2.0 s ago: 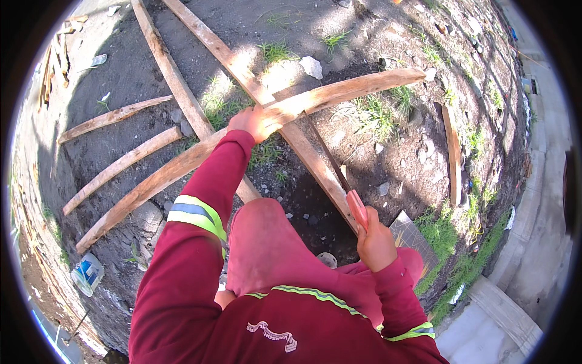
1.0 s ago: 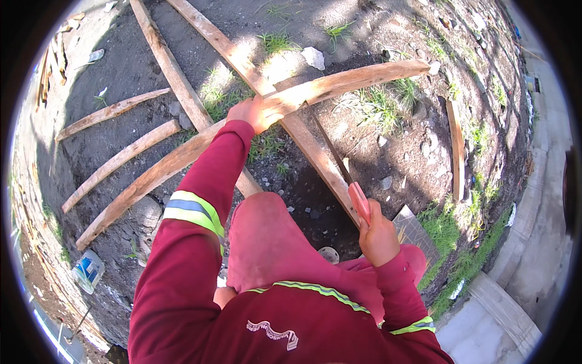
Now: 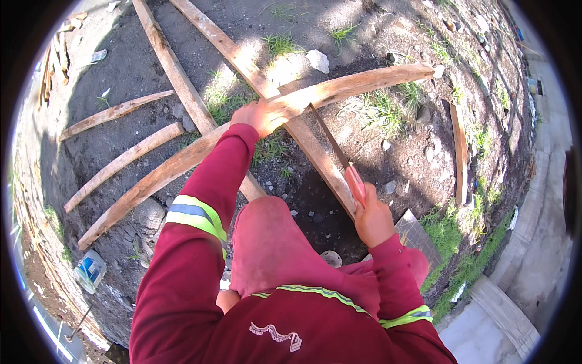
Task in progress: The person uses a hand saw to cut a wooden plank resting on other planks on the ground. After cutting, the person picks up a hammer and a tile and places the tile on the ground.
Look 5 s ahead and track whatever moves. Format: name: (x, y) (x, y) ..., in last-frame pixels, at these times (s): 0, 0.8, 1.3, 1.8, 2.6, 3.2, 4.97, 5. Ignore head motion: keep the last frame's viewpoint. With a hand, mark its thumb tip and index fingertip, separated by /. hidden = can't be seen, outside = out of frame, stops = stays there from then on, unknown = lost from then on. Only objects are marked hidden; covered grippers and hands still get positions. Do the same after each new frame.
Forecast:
hand saw with orange handle: (342, 157) (344, 168) (346, 175) (348, 176) (322, 128) (344, 172) (328, 139) (334, 154)
right hand: (356, 200)/(362, 185) (359, 214)/(364, 201) (361, 218)/(368, 205) (362, 219)/(370, 205) (339, 172)/(345, 161) (358, 216)/(365, 203) (342, 183)/(348, 169) (348, 197)/(354, 182)

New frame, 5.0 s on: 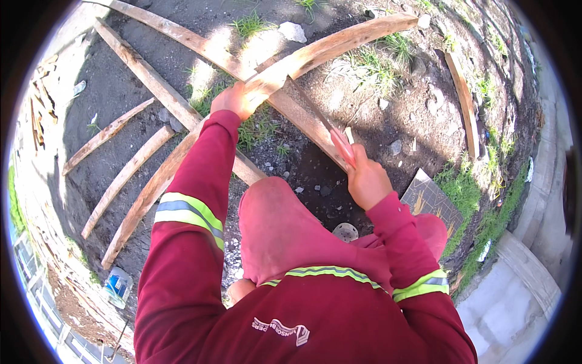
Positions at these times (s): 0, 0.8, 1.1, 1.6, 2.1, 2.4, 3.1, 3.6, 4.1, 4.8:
hand saw with orange handle: (325, 122) (291, 77) (332, 131) (327, 123) (322, 114) (323, 120) (312, 102) (307, 95) stops
right hand: (348, 165)/(352, 148) (315, 113)/(319, 105) (351, 168)/(355, 153) (349, 165)/(352, 147) (342, 153)/(347, 139) (344, 161)/(349, 147) (332, 140)/(337, 125) (330, 134)/(335, 118) (326, 128)/(330, 118) (328, 137)/(334, 126)

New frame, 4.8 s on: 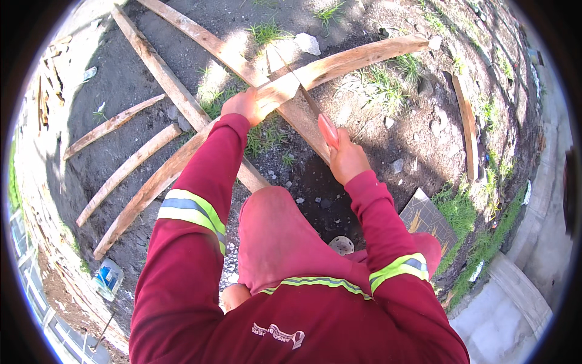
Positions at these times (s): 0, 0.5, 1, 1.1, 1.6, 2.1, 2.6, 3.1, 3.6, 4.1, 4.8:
hand saw with orange handle: (314, 106) (319, 116) (325, 128) (335, 144) (327, 127) (317, 110) (311, 100) (323, 122) (327, 132) (320, 117) (439, 145)
medium-length wooden plank: (183, 157) (183, 155) (185, 154) (184, 156) (182, 158) (182, 160) (180, 160) (179, 162) (181, 163) (180, 160) (202, 158)
left hand: (275, 101)/(251, 94) (273, 103)/(252, 97) (270, 105)/(251, 97) (270, 105)/(251, 96) (269, 106)/(252, 98) (273, 105)/(252, 96) (273, 103)/(252, 95) (274, 105)/(252, 96) (268, 106)/(253, 96) (268, 106)/(251, 97) (266, 115)/(250, 91)
right hand: (333, 151)/(340, 141) (336, 159)/(343, 146) (343, 169)/(348, 156) (345, 173)/(351, 159) (345, 164)/(350, 152) (337, 151)/(344, 135) (334, 146)/(340, 135) (338, 157)/(344, 143) (338, 155)/(344, 141) (337, 156)/(343, 144) (442, 204)/(455, 187)

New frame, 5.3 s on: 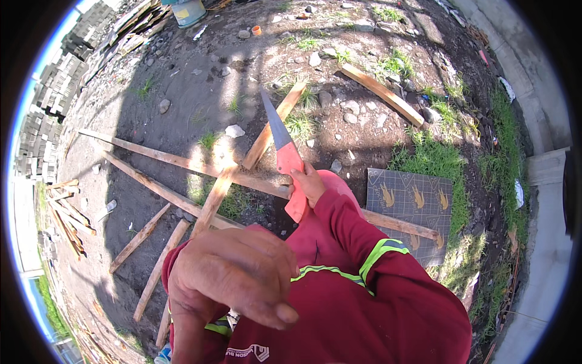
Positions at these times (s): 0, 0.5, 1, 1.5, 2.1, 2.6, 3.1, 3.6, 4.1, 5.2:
hand saw with orange handle: (284, 146) (271, 154) (276, 151) (274, 128) (210, 169) (155, 264) (168, 278) (166, 273) (165, 282) (177, 223)
long wooden plank: (241, 179) (241, 179) (241, 179) (241, 179) (241, 179) (245, 181) (228, 177) (212, 168) (206, 179) (206, 179)
left hand: (171, 359)/(276, 312) outside unknown
right hand: (290, 169)/(290, 165) (276, 181)/(279, 172) (278, 175)/(283, 166) (274, 179)/(279, 149) (376, 173)/(386, 154) (406, 233)/(407, 220) (409, 230)/(410, 219) (356, 204)/(358, 193) (337, 192)/(343, 180) (420, 264)/(411, 267)

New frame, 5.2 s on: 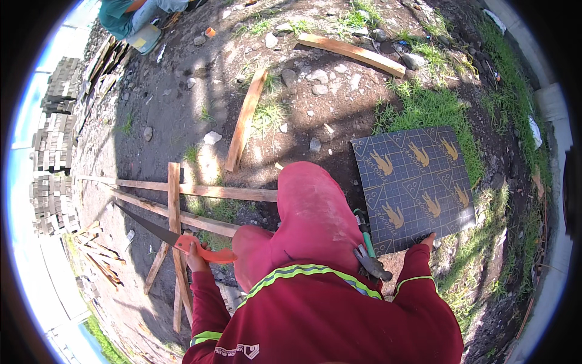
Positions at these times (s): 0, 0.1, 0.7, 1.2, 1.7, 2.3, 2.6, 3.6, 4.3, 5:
hand saw with orange handle: (176, 240) (176, 239) (194, 219) (214, 206) (219, 209) (219, 209) (219, 210) stops
dark tile with gold pattern: (415, 188) (424, 188) (440, 167) (431, 169) stops
claw hammer: (372, 265) (372, 265) (372, 265) (372, 265) (368, 249) (363, 230) (357, 238) (373, 284) (370, 297) (314, 252)
left hand: (189, 241)/(194, 239) (190, 240)/(194, 238) (211, 235)/(198, 236) (225, 227)/(204, 222) (222, 272)/(212, 274) (232, 262)/(227, 262) (224, 233)/(216, 229) (237, 213)/(232, 206) (268, 207)/(263, 187) (325, 227)/(330, 201)
right hand: (437, 230)/(429, 233) (449, 232)/(439, 237) (426, 202)/(416, 200) (397, 213)/(392, 221) (387, 205)/(388, 206) (383, 217)/(385, 213) (373, 229)/(374, 224) (372, 257)/(379, 265) (367, 251)/(372, 261) (346, 224)/(339, 220)

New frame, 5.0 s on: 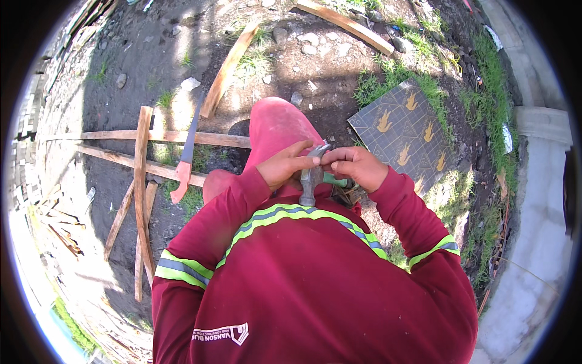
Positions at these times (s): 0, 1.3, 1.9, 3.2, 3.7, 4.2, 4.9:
claw hammer: (311, 178) (369, 200) (379, 220) (376, 211) (408, 223) (372, 197) (402, 176)
left hand: (311, 165)/(314, 145) (353, 206)/(359, 192) (361, 228)/(375, 210) (355, 220)/(374, 195) (390, 234)/(407, 212) (358, 212)/(378, 188) (407, 199)/(410, 167)
right hand: (331, 165)/(323, 162) (339, 169)/(338, 165) (340, 173)/(335, 171) (340, 171)/(337, 172) (336, 173)/(332, 174) (333, 171)/(328, 171) (344, 161)/(339, 162)

